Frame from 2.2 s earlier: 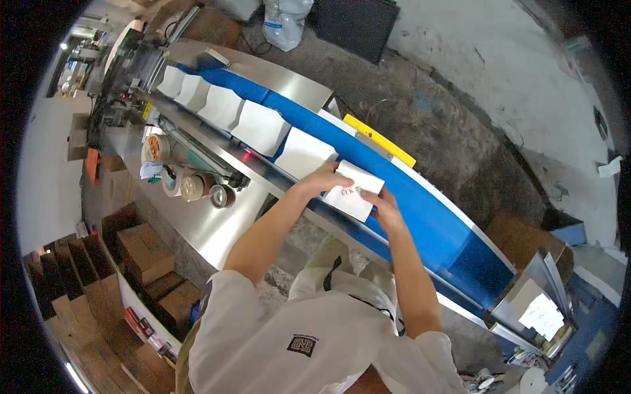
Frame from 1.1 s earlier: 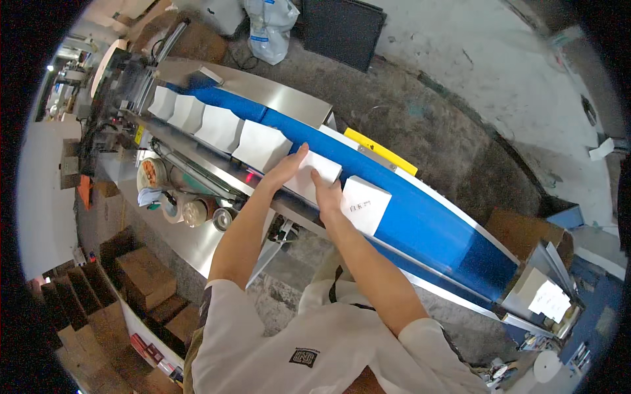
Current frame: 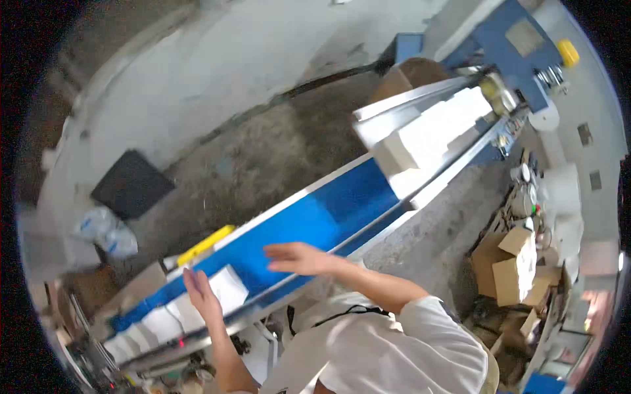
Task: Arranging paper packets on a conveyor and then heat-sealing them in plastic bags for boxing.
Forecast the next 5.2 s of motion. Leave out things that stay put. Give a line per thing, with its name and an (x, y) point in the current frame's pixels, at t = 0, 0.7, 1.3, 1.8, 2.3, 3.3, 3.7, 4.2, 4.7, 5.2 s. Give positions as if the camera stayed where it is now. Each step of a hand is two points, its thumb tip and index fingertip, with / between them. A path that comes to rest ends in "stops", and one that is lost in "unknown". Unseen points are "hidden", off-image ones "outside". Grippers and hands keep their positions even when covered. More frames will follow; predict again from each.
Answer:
white printed paper packet: (406, 150) (411, 148) (379, 177) (265, 264) (262, 269) stops
white printed paper packet: (432, 131) (432, 131) (432, 131) (432, 131) (432, 131) (393, 150) (347, 188) (305, 242) stops
white printed paper packet: (452, 118) (452, 118) (452, 118) (452, 118) (452, 118) (415, 138) (418, 143) stops
white printed paper packet: (467, 107) (467, 107) (467, 107) (467, 107) (467, 107) (447, 119) (445, 125) stops
white printed paper packet: (479, 100) (472, 102) (473, 109) (473, 109) (473, 109) (470, 111) (463, 117) stops
left hand: (206, 273)/(195, 267) (371, 170)/(365, 169) (353, 186)/(343, 182) (265, 260)/(264, 256) (246, 252)/(240, 257) (376, 148)/(376, 152) (331, 185)/(333, 182) (304, 232)/(302, 226) (298, 233)/(295, 230) (317, 187)/(296, 186)
right hand: (278, 265)/(274, 245) (478, 103)/(479, 100) (470, 129)/(470, 112) (276, 256)/(275, 245) (274, 261)/(276, 247) (473, 108)/(466, 116) (430, 143)/(424, 126) (306, 228)/(305, 220) (304, 232)/(305, 229) (459, 129)/(455, 118)

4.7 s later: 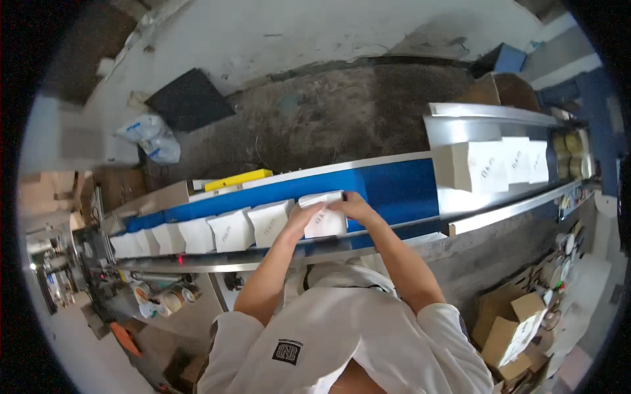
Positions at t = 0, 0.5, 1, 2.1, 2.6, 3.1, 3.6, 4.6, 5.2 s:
white printed paper packet: (481, 166) (481, 166) (455, 171) (370, 207) stops
white printed paper packet: (516, 161) (516, 161) (497, 162) (477, 171) (477, 171) (447, 175) (392, 132) (416, 202) (421, 200)
white printed paper packet: (537, 162) (537, 162) (527, 162) (513, 166) (513, 166) (496, 169) (485, 171) stops
left hand: (325, 203)/(325, 199) (356, 168)/(339, 158) (439, 162)/(435, 161) (373, 198)/(367, 194) (371, 179)/(342, 171) (437, 169)/(434, 170) (387, 134)/(378, 129) (413, 197)/(411, 194) (403, 169)/(390, 168)
right hand: (332, 205)/(335, 202) (528, 173)/(530, 159) (537, 157)/(527, 155) (380, 201)/(381, 195) (527, 198)/(524, 177) (501, 172)/(500, 156) (522, 180)/(526, 164) (516, 177)/(517, 163) (491, 164)/(488, 150)

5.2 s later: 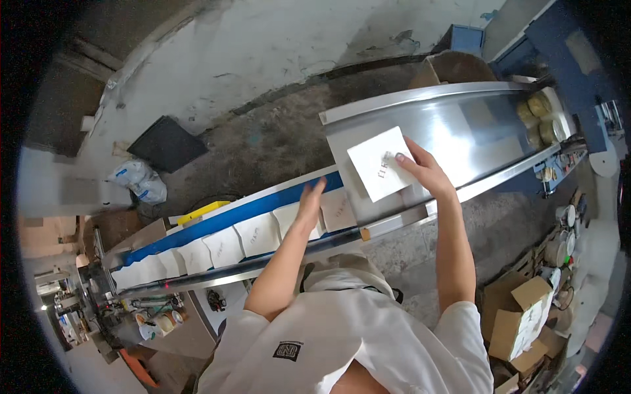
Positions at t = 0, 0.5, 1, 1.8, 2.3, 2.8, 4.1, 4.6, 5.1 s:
white printed paper packet: (383, 164) (326, 193) (302, 268) (452, 196) hidden hidden hidden hidden hidden
left hand: (321, 181)/(317, 182) (323, 188)/(331, 182) (308, 268)/(304, 245) (380, 291)/(376, 280) (382, 295)/(375, 284) (344, 274)/(342, 269) (300, 216)/(291, 201) (288, 326)/(289, 324) (266, 386)/(262, 381)
right hand: (400, 154)/(403, 140) (356, 178)/(361, 162) (323, 285)/(332, 241) (454, 193)/(449, 190) (415, 183)/(411, 174) (413, 191)/(413, 180) (396, 294)/(402, 288) (389, 321)/(391, 315) (352, 317)/(353, 318)

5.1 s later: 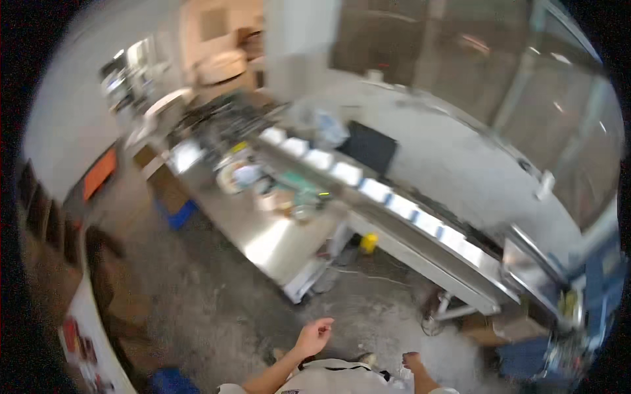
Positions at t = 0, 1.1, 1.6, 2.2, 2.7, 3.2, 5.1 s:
left hand: (331, 330)/(331, 323) (149, 328)/(154, 331) (112, 241)/(113, 244) (104, 228)/(104, 228) (108, 172)/(108, 173) (145, 152)/(146, 155) (189, 145)/(189, 148)
right hand: (401, 356)/(400, 358) (188, 243)/(191, 243) (152, 215)/(155, 215) (144, 162)/(152, 166) (168, 160)/(168, 161) (166, 171)/(167, 174) (168, 167)/(168, 171)

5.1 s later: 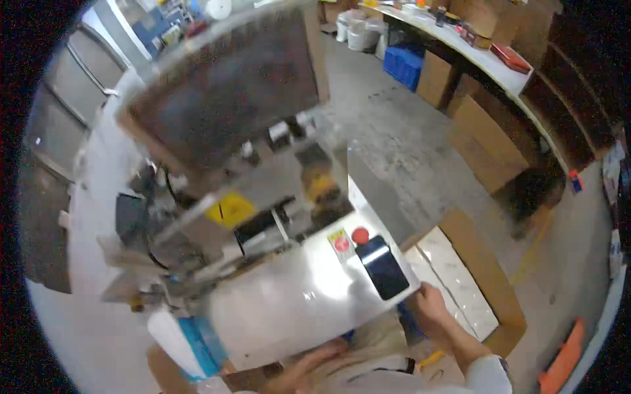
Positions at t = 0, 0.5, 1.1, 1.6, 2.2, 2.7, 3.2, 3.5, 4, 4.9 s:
clear plastic bag: hidden hidden (182, 338) (181, 329) (245, 363) (303, 373) (302, 358) (283, 332) (251, 255) (243, 282)
left hand: (352, 353)/(358, 353) (325, 343)/(322, 337) (165, 339)/(156, 339) (168, 327)/(163, 326) (246, 374)/(245, 366) (287, 357)/(286, 355) (292, 360)/(290, 355) (258, 335)/(259, 328) (222, 246)/(221, 237) (286, 315)/(266, 305)
right hand: (423, 295)/(423, 287) (390, 271)/(405, 252) (399, 252)/(406, 237) (423, 246)/(425, 233) (287, 352)/(278, 340) (302, 360)/(304, 359) (314, 357)/(310, 349) (302, 314)/(299, 308) (255, 222)/(259, 216) (239, 246)/(234, 227)

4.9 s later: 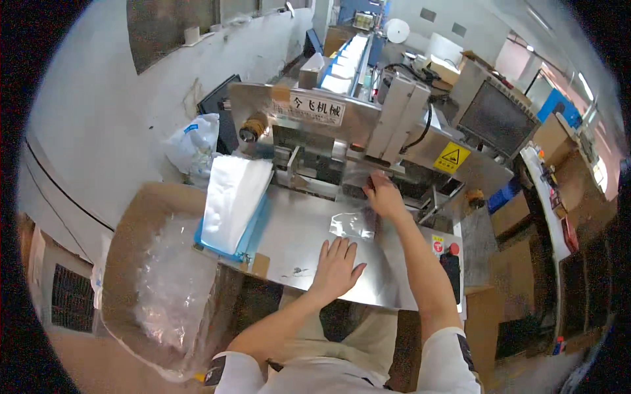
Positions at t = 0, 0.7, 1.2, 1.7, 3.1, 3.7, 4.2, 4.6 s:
clear plastic bag: (354, 212) (358, 201) (356, 217) (356, 216) (432, 301) (473, 344) (470, 305) (469, 304)
white printed paper packet: hidden (368, 203) (368, 203) (370, 219) (450, 302) (477, 343) (471, 305) (469, 304)
left hand: (365, 265)/(356, 244) (352, 250)/(330, 227) (349, 250)/(328, 226) (343, 214)/(327, 203) (395, 305)/(393, 292) (237, 174)/(236, 170) (171, 205)/(163, 197) (202, 185)/(197, 185)
right hand: (370, 187)/(376, 173) (375, 185)/(380, 180) (397, 262)/(405, 245) (377, 229)/(386, 220) (442, 306)/(442, 298) (484, 348)/(478, 346) (454, 312)/(469, 302) (471, 319)/(476, 312)

